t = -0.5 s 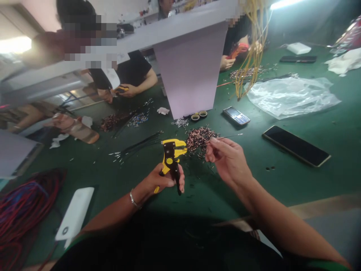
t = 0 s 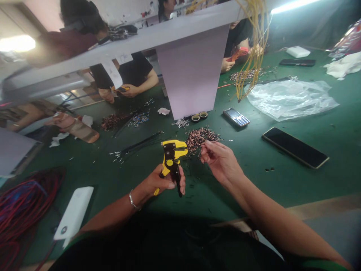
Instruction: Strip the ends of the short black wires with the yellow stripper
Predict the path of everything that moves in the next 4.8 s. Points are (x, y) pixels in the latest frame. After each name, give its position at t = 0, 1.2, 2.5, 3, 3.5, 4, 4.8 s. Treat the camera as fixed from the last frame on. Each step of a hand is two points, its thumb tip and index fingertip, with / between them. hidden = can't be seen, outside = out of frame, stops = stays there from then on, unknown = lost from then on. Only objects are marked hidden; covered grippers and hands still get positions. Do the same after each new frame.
yellow and black wire stripper: (171, 160) (167, 157) (157, 149) (166, 154) (169, 158) (170, 160) (171, 160)
short black wire with white tip: (210, 143) (204, 149) (208, 149) (220, 161) (205, 188) (203, 189) (215, 147)
left hand: (175, 188)/(182, 176) (179, 178)/(175, 175) (170, 166)/(168, 162) (175, 175)/(179, 164) (178, 179)/(181, 171) (181, 177)/(177, 176) (175, 187)/(182, 173)
right hand: (205, 141)/(207, 147) (200, 146)/(201, 150) (197, 151)/(201, 156) (201, 157)/(198, 161) (189, 175)/(184, 175) (188, 176)/(181, 176) (203, 147)/(204, 152)

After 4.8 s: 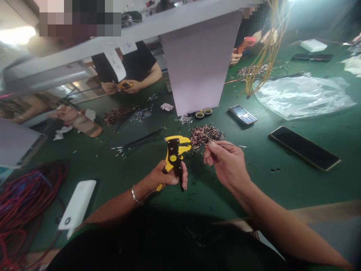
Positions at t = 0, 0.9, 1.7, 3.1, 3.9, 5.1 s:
yellow and black wire stripper: (174, 157) (173, 158) (174, 156) (161, 148) (173, 156) (171, 153)
short black wire with white tip: (221, 145) (213, 146) (218, 145) (218, 142) (204, 174) (218, 149)
left hand: (178, 184)/(185, 171) (181, 184)/(182, 176) (180, 180)/(179, 174) (176, 166)/(175, 161) (182, 177)/(185, 168) (180, 176)/(181, 167)
right hand: (208, 145)/(209, 150) (204, 144)/(206, 150) (205, 144)/(208, 148) (207, 143)/(211, 150) (195, 167)/(187, 171) (207, 148)/(207, 153)

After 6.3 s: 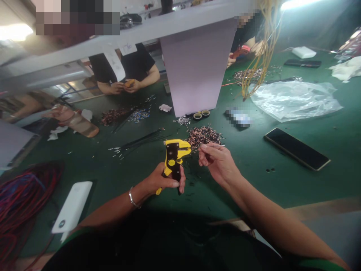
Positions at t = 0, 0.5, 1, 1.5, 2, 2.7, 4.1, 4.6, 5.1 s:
yellow and black wire stripper: (173, 160) (173, 161) (171, 157) (163, 147) (157, 145) (157, 145) (162, 148) (164, 148) (166, 149)
short black wire with white tip: (206, 148) (206, 148) (205, 148) (207, 146) (194, 156) (201, 151) (214, 143) (212, 143) (208, 149)
left hand: (179, 186)/(183, 176) (181, 184)/(180, 179) (181, 180)/(176, 176) (174, 166)/(174, 161) (171, 163)/(170, 156) (170, 161)/(168, 156) (171, 169)/(176, 155) (172, 168)/(175, 155) (172, 170)/(177, 157)
right hand: (200, 145)/(202, 150) (200, 146)/(202, 151) (199, 146)/(202, 152) (201, 145)/(203, 149) (188, 157)/(192, 160) (194, 151)/(198, 156) (209, 142)/(206, 141) (208, 144)/(204, 143) (202, 149)/(199, 149)

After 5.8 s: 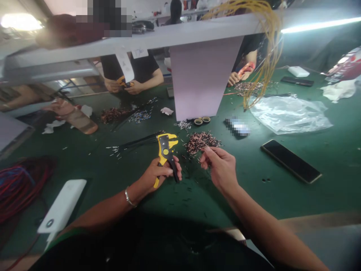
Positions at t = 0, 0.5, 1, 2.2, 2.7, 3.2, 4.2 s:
yellow and black wire stripper: (166, 151) (169, 156) (172, 160) (167, 155) (173, 159) stops
short black wire with white tip: (209, 150) (205, 164) (199, 172) (205, 159) (204, 151) (202, 152) (202, 154)
left hand: (173, 173)/(178, 162) (177, 178)/(179, 165) (180, 180)/(181, 171) (176, 177)/(178, 170) (170, 185)/(183, 176) (173, 187)/(181, 178) (178, 187)/(177, 181)
right hand: (206, 148)/(203, 153) (200, 161)/(194, 165) (194, 170)/(187, 172) (200, 158)/(198, 163) (202, 151)/(203, 156) (201, 152)/(201, 157) (199, 152)/(199, 157)

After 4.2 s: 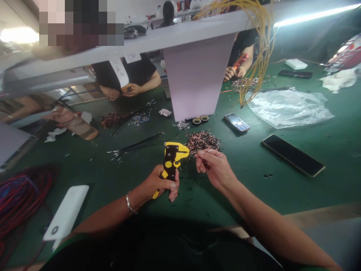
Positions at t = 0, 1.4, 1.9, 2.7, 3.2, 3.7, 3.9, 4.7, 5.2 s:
yellow and black wire stripper: (170, 162) (160, 149) (169, 157) (171, 161) (172, 158) (174, 163) (174, 164) (174, 165) (172, 162)
short black wire with white tip: (200, 153) (197, 156) (200, 156) (192, 168) (200, 158) (196, 153) (195, 154) (199, 153) (198, 153)
left hand: (178, 187)/(177, 182) (172, 169)/(171, 162) (177, 179)/(181, 169) (182, 178)/(176, 178) (179, 178)/(179, 171) (176, 189)/(184, 180) (178, 189)/(183, 181) (181, 190)/(180, 185) (178, 188)/(180, 181)
right hand: (197, 151)/(198, 156) (193, 156)/(195, 162) (195, 157)/(195, 163) (189, 166)/(186, 173) (194, 159)/(194, 163) (197, 153)/(197, 158) (196, 154)/(196, 158) (198, 153)/(199, 158) (198, 153)/(200, 157)

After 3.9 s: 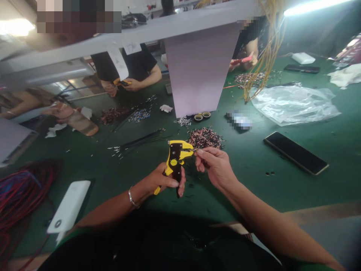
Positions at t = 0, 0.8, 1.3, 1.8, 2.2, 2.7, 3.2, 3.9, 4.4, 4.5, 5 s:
yellow and black wire stripper: (175, 160) (175, 162) (173, 159) (162, 147) (160, 147) (166, 150) (174, 158) (173, 159) (173, 159) (172, 159) (172, 155)
short black wire with white tip: (197, 151) (200, 150) (200, 150) (190, 161) (191, 161) (202, 152) (197, 160) (193, 164) (191, 164) (191, 164) (200, 150)
left hand: (179, 186)/(184, 178) (182, 187)/(181, 182) (179, 185)/(181, 178) (175, 164)/(174, 160) (173, 166)/(171, 160) (174, 173)/(178, 163) (180, 180)/(184, 169) (183, 178)/(181, 175) (183, 176)/(177, 176) (183, 175)/(175, 176) (174, 180)/(183, 171)
right hand: (197, 151)/(198, 155) (199, 150)/(201, 155) (199, 150)/(201, 153) (186, 163)/(188, 168) (188, 161)/(191, 166) (200, 151)/(201, 157) (193, 159)/(193, 166) (190, 163)/(189, 172) (189, 163)/(189, 172) (189, 164)/(189, 172) (200, 151)/(201, 156)

